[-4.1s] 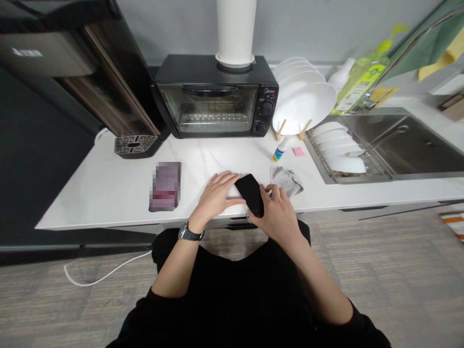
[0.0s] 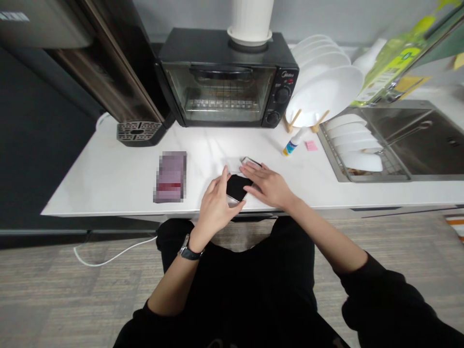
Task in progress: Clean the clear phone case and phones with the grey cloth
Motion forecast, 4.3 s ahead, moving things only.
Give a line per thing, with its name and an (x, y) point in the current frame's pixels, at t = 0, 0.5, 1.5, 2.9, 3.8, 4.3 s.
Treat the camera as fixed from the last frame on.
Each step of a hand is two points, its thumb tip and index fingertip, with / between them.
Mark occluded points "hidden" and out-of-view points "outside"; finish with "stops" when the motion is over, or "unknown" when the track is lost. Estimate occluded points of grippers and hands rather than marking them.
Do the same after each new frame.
grey cloth: (249, 168) (240, 191) (240, 168) (251, 162) (248, 169) (253, 180)
right hand: (243, 191)/(238, 171) (234, 217)/(230, 188) (230, 193)/(236, 166) (239, 181)/(246, 159) (232, 186)/(240, 164) (244, 199)/(249, 174)

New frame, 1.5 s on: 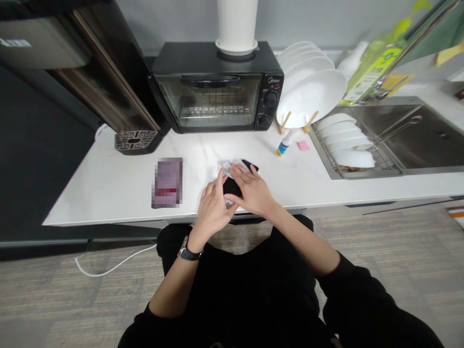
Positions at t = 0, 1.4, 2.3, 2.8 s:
grey cloth: (234, 170) (244, 165) (242, 171) (247, 182)
right hand: (225, 195)/(230, 169) (233, 183)/(240, 161) (226, 189)/(235, 167) (239, 200)/(243, 176)

